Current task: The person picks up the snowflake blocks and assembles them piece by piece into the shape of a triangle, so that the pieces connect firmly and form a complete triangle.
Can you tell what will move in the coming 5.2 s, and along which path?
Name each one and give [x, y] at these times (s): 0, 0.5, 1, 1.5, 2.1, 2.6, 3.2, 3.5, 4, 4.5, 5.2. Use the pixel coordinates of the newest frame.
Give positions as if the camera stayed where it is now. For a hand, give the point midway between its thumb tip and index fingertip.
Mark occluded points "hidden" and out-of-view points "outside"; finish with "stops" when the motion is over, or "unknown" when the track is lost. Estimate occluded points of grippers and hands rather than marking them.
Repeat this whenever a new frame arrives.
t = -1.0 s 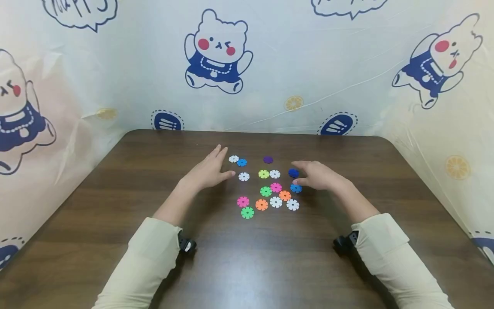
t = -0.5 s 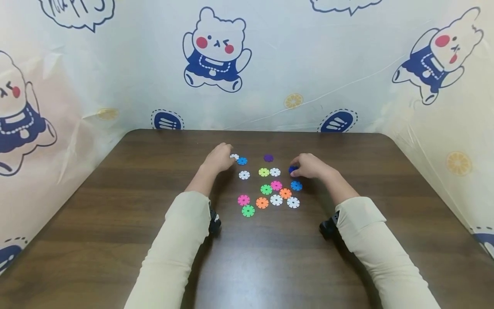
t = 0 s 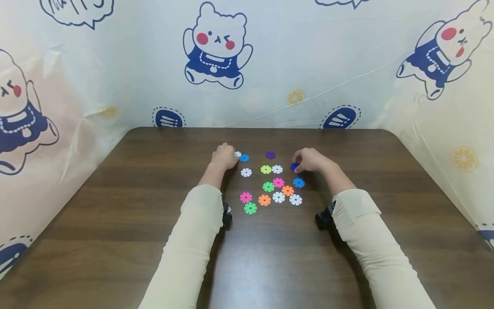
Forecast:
white snowflake block: [237, 154] [236, 155] [231, 153] [247, 162] [255, 174] [258, 175] [258, 177] [259, 176] [261, 175] [256, 172] [253, 170]
dark blue snowflake block: [295, 167] [295, 167] [298, 169] [289, 170] [275, 171] [271, 173] [270, 175] [270, 175] [271, 174] [266, 170] [263, 168]
left hand: [229, 155] [227, 154] [223, 150] [238, 161] [245, 174] [247, 178] [248, 179] [251, 179] [253, 177] [247, 175] [244, 173]
right hand: [287, 168] [288, 168] [293, 167] [284, 168] [273, 171] [269, 172] [268, 174] [267, 173] [268, 171] [283, 173] [292, 182]

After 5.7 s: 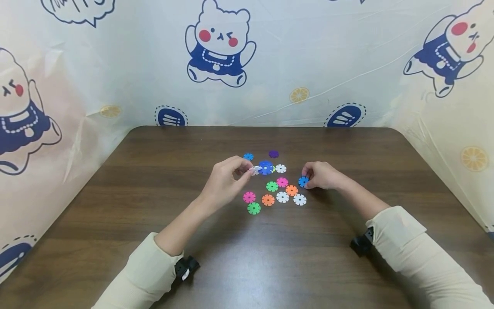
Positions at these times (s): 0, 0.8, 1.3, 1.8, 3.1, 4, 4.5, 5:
white snowflake block: [255, 170] [253, 170] [258, 174] [257, 175] [256, 174] [240, 165] stops
dark blue snowflake block: [266, 168] [264, 168] [269, 173] [268, 173] [266, 173] [250, 161] stops
light blue snowflake block: [303, 182] [294, 169] [282, 168] [281, 170] [275, 170] [258, 156] stops
left hand: [246, 173] [244, 172] [249, 176] [248, 176] [247, 175] [232, 165] stops
right hand: [297, 182] [289, 167] [282, 167] [280, 169] [273, 171] stops

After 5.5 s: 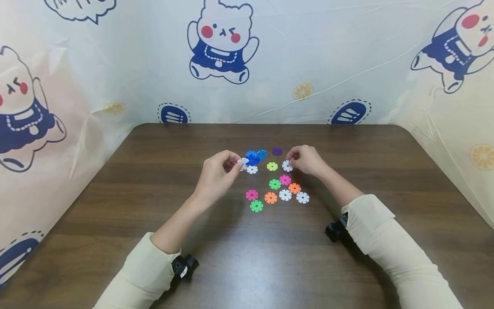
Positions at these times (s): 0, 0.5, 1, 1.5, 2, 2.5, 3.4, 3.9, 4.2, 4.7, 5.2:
white snowflake block: [244, 164] [246, 164] [248, 167] [249, 168] [251, 166] [249, 164] [236, 159] stops
dark blue snowflake block: [254, 161] [255, 162] [258, 165] [259, 167] [260, 166] [258, 163] [245, 156] stops
light blue snowflake block: [262, 156] [263, 158] [267, 161] [268, 162] [269, 161] [267, 160] [255, 151] stops
white snowflake block: [287, 166] [285, 161] [280, 158] [278, 159] [278, 159] [276, 157] [265, 149] stops
right hand: [282, 162] [281, 157] [277, 156] [275, 157] [275, 156] [274, 156] [285, 178] [289, 187] [289, 189] [292, 189] [292, 180]

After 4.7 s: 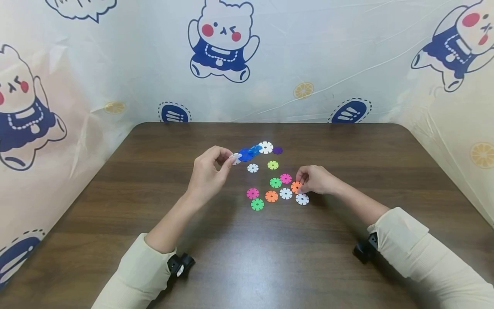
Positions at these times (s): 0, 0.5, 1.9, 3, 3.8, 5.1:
white snowflake block: [236, 158] [236, 159] [243, 167] [241, 166] [239, 165] [264, 123]
dark blue snowflake block: [245, 154] [246, 156] [253, 166] [252, 166] [249, 165] [266, 134]
light blue snowflake block: [255, 150] [256, 151] [264, 164] [262, 165] [260, 164] [269, 145]
white snowflake block: [266, 148] [266, 149] [275, 163] [273, 165] [271, 166] [270, 155]
orange snowflake block: [296, 187] [296, 179] [289, 161] [286, 165] [281, 166] [271, 167]
left hand: [227, 159] [227, 160] [235, 168] [233, 166] [230, 164] [244, 145]
right hand: [292, 188] [293, 178] [286, 161] [281, 166] [282, 162] [269, 167]

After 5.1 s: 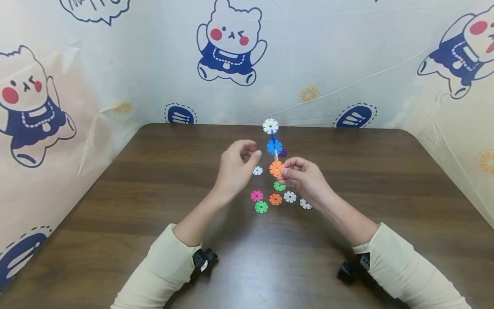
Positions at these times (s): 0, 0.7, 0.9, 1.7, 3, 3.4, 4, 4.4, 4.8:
white snowflake block: [270, 126] [284, 124] [281, 123] [257, 119] [268, 128] [264, 129] [266, 135] [267, 135] [262, 130]
dark blue snowflake block: [272, 136] [284, 134] [280, 133] [258, 129] [269, 137] [266, 138] [267, 143] [268, 143] [263, 139]
light blue snowflake block: [275, 148] [282, 144] [278, 143] [257, 138] [268, 146] [266, 147] [267, 152] [267, 151] [263, 147]
white snowflake block: [276, 157] [281, 153] [277, 153] [257, 147] [268, 155] [267, 155] [267, 160] [267, 158] [263, 154]
orange snowflake block: [277, 169] [279, 165] [274, 164] [256, 159] [267, 166] [266, 167] [267, 172] [266, 170] [263, 166]
white snowflake block: [306, 203] [306, 203] [306, 203] [306, 202] [282, 166] [279, 168] [279, 172] [279, 170] [276, 165]
left hand: [251, 147] [269, 161] [265, 160] [247, 156] [258, 164] [258, 166] [257, 170] [257, 169] [254, 165]
right hand: [275, 170] [275, 167] [275, 168] [299, 204] [281, 169] [278, 171] [276, 173] [275, 173] [273, 180]

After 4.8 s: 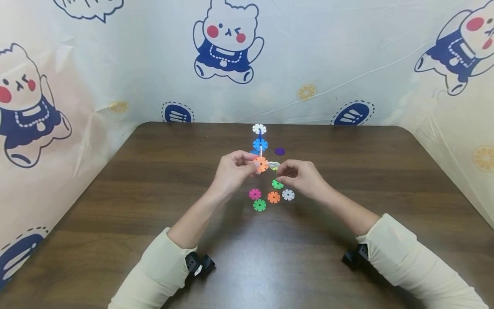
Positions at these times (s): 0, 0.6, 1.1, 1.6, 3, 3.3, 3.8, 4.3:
white snowflake block: [259, 129] [257, 129] [258, 132] [261, 133] [256, 133] [253, 130] [249, 128] [251, 126]
white snowflake block: [288, 195] [288, 195] [289, 193] [290, 193] [283, 161] [281, 159] stops
right hand: [270, 179] [279, 198] [283, 195] [284, 193] [281, 161] [279, 160] [276, 159] [275, 162]

